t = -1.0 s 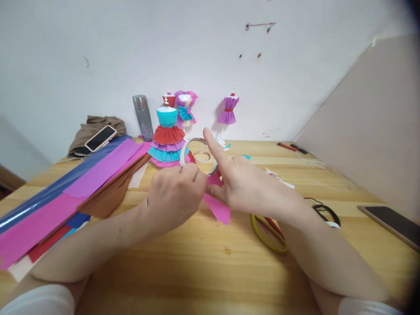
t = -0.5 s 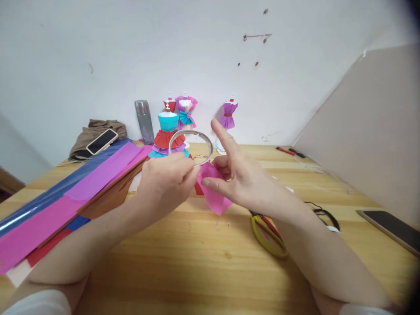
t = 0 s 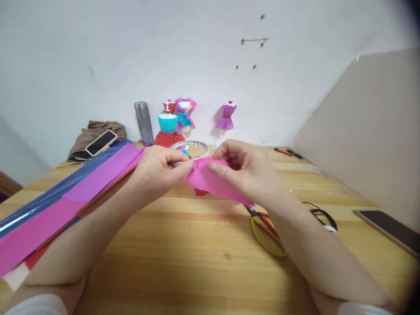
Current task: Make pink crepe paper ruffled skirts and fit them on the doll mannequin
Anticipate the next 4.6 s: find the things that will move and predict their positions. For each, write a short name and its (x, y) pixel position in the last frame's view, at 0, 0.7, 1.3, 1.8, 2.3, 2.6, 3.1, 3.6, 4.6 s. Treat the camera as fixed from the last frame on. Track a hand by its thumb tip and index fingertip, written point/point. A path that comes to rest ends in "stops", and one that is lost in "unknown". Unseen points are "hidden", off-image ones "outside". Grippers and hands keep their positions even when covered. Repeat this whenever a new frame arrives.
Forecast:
pink crepe paper ruffle: (211, 179) (211, 181) (210, 179) (211, 183) (209, 183) (210, 183) (206, 175) (204, 174) (207, 179)
right hand: (208, 165)/(213, 166) (202, 166)/(206, 173) (202, 166)/(213, 174) (200, 169)/(219, 170) (203, 166)/(218, 161) (204, 163)/(219, 163) (205, 168)/(212, 172) (205, 167)/(206, 171) (201, 169)/(205, 170)

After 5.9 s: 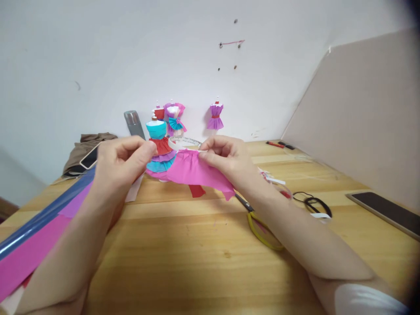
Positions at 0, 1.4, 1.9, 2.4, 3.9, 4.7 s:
thin white tape roll: (184, 144) (160, 154) (171, 165) (173, 167) hidden (176, 165)
pink crepe paper ruffle: (194, 170) (198, 179) (189, 185) (189, 189) (189, 176) (192, 185)
right hand: (197, 155)/(202, 157) (191, 175)/(183, 141) (195, 177)/(200, 184) (191, 177)/(190, 184) (193, 174)/(209, 178) (193, 178)/(198, 184)

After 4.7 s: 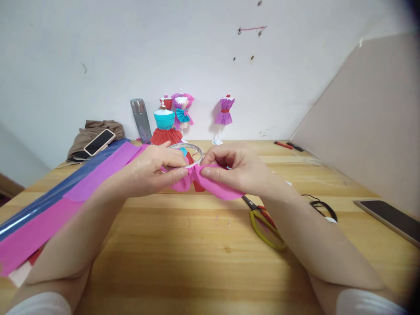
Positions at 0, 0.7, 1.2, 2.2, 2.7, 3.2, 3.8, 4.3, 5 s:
left hand: (190, 171)/(184, 186) (192, 173)/(185, 185) (192, 176)/(185, 187) (189, 172)/(176, 184) (189, 174)/(176, 184) (191, 173)/(177, 182) stops
right hand: (202, 171)/(207, 177) (198, 169)/(211, 176) (198, 169)/(212, 170) (202, 174)/(205, 179) (198, 171)/(203, 176) stops

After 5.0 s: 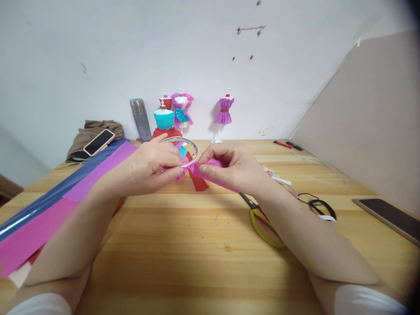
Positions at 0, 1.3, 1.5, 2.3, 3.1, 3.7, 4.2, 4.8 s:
thin white tape roll: (180, 152) (184, 161) (185, 157) (190, 119) (189, 121) (204, 123) stops
pink crepe paper ruffle: (199, 172) (201, 183) (202, 178) (205, 151) (205, 152) (199, 147) stops
left hand: (187, 166)/(178, 181) (190, 176)/(182, 187) (189, 167)/(190, 162) (205, 155)/(199, 161) (204, 151)/(195, 152) (203, 150)/(198, 156) (209, 159)/(198, 163) (193, 149)/(181, 158)
right hand: (197, 168)/(200, 174) (195, 175)/(198, 178) (197, 169)/(201, 171) (209, 140)/(214, 143) (207, 143)/(209, 146) stops

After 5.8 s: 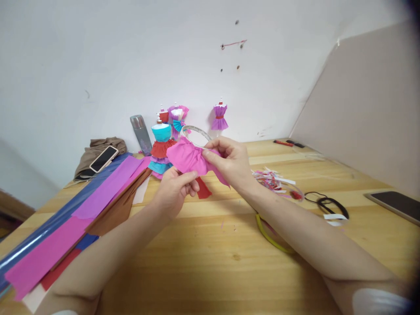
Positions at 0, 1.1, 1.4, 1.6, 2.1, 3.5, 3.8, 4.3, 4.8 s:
thin white tape roll: (196, 138) (187, 170) (185, 173) (186, 170) (185, 163) (179, 162) (179, 161) (180, 162) (181, 166)
pink crepe paper ruffle: (194, 160) (195, 191) (193, 195) (195, 191) (191, 186) (186, 183) (186, 182) (189, 184) (189, 186)
left hand: (204, 172)/(195, 177) (183, 172)/(182, 184) (189, 180)/(172, 195) (190, 179)/(182, 191) (191, 175)/(181, 186) (183, 171)/(174, 186) (183, 170)/(176, 184) (185, 173)/(178, 187) (187, 176)/(180, 190)
right hand: (202, 152)/(205, 155) (196, 178)/(197, 182) (195, 182)/(197, 186) (195, 179)/(196, 182) (194, 173)/(187, 164) (194, 174)/(194, 181) (195, 173)/(193, 179) (193, 172)/(197, 177) (195, 174)/(204, 180)

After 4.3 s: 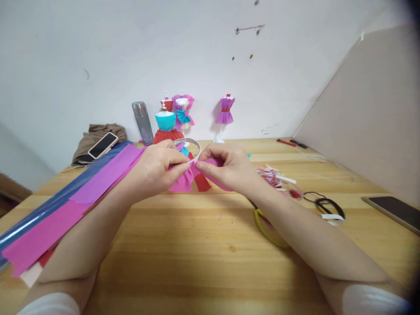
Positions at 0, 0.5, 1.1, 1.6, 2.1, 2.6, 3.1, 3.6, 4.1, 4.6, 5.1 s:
thin white tape roll: (184, 151) (185, 155) (187, 156) (185, 154) (185, 154) (184, 155) (187, 170) (193, 153) (200, 137) (206, 120) (207, 121)
pink crepe paper ruffle: (192, 174) (192, 177) (194, 176) (192, 175) (191, 176) (192, 178) (193, 191) (208, 140) (202, 143) stops
left hand: (189, 163)/(180, 177) (191, 167)/(182, 181) (187, 167)/(181, 178) (187, 164)/(178, 177) (190, 165)/(179, 179) (190, 169)/(176, 183) (189, 186)/(189, 192) (159, 126)/(161, 123) (210, 159)/(203, 165) (208, 155)/(200, 160) (213, 225)/(190, 232)
right hand: (197, 163)/(201, 168) (199, 164)/(207, 171) (201, 161)/(215, 169) (203, 165)/(203, 171) (200, 165)/(204, 170) (197, 165)/(206, 161) (197, 183)/(199, 182) (216, 133)/(221, 136) (211, 138)/(215, 139) stops

